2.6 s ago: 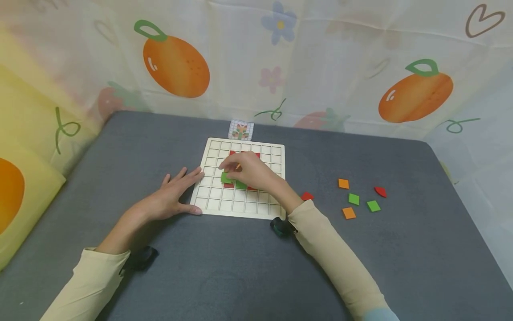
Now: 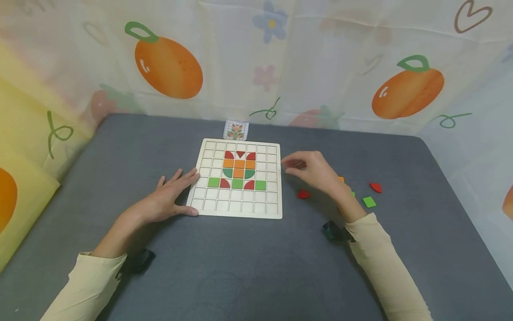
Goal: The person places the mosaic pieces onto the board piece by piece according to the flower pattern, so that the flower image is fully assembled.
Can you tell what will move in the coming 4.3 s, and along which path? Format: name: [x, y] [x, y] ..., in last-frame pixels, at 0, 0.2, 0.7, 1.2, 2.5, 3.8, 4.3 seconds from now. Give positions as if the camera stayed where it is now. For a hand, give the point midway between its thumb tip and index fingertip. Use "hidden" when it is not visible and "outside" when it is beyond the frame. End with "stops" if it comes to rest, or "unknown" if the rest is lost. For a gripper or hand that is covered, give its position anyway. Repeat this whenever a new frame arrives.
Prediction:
green square tile: [354, 194] [354, 194] [354, 194] [354, 194] [324, 184] [283, 178] [265, 180]
right hand: [279, 167] [294, 169] [332, 179] [344, 191] [319, 181] [276, 176] [259, 177]

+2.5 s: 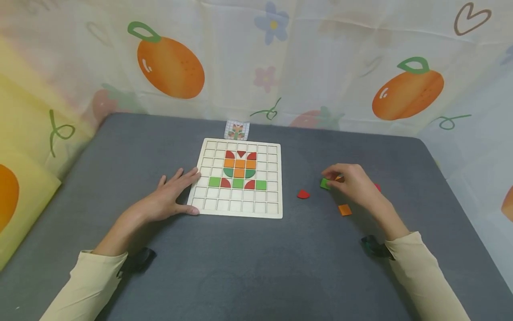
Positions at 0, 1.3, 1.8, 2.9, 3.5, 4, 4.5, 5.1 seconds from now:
green square tile: [325, 184] [283, 178] [266, 180] [236, 194] stops
right hand: [319, 181] [277, 176] [260, 177] [229, 190] [230, 190] [245, 183] [283, 174] [324, 175]

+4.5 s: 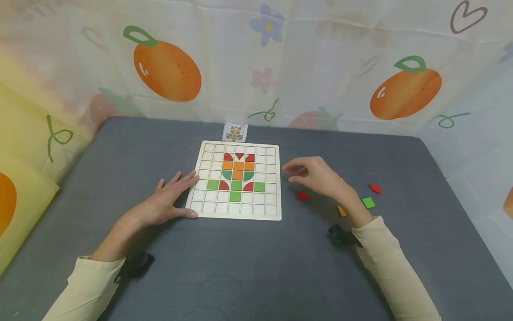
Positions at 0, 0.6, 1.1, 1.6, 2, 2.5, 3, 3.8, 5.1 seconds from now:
orange square tile: [338, 182] [338, 182] [338, 181] [337, 183] [325, 182] [302, 182] [283, 180] [247, 196] [246, 197]
right hand: [281, 176] [323, 176] [332, 181] [332, 179] [320, 178] [295, 178] [277, 178] [240, 191] [240, 195]

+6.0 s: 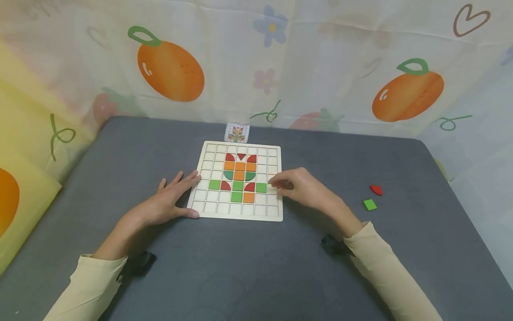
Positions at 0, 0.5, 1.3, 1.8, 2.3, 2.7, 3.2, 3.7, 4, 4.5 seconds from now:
orange square tile: [345, 213] [345, 213] [345, 213] [347, 213] [340, 211] [322, 202] [296, 192] [279, 191] [263, 188] [246, 187]
right hand: [268, 190] [299, 194] [336, 208] [339, 208] [332, 204] [317, 197] [290, 188] [272, 185] [257, 183] [239, 183]

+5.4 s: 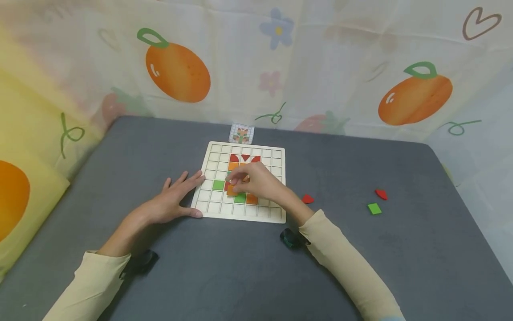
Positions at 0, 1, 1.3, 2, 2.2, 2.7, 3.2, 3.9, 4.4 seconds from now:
red quarter-circle tile: [307, 200] [307, 200] [307, 200] [307, 200] [307, 200] [307, 200] [308, 198] [300, 196] [283, 196]
right hand: [226, 186] [222, 191] [222, 192] [256, 189] [272, 187] [296, 195] [303, 198] [294, 194] [275, 193]

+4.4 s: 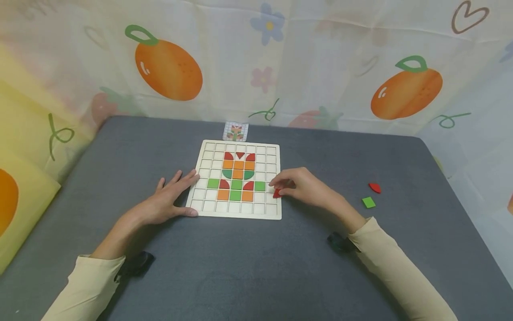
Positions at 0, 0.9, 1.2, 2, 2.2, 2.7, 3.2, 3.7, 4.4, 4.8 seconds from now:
red quarter-circle tile: [277, 193] [258, 197] stops
right hand: [270, 190] [250, 192] [249, 192] [250, 195] [250, 195] [273, 189] [312, 182] [350, 180] [367, 184] [365, 184]

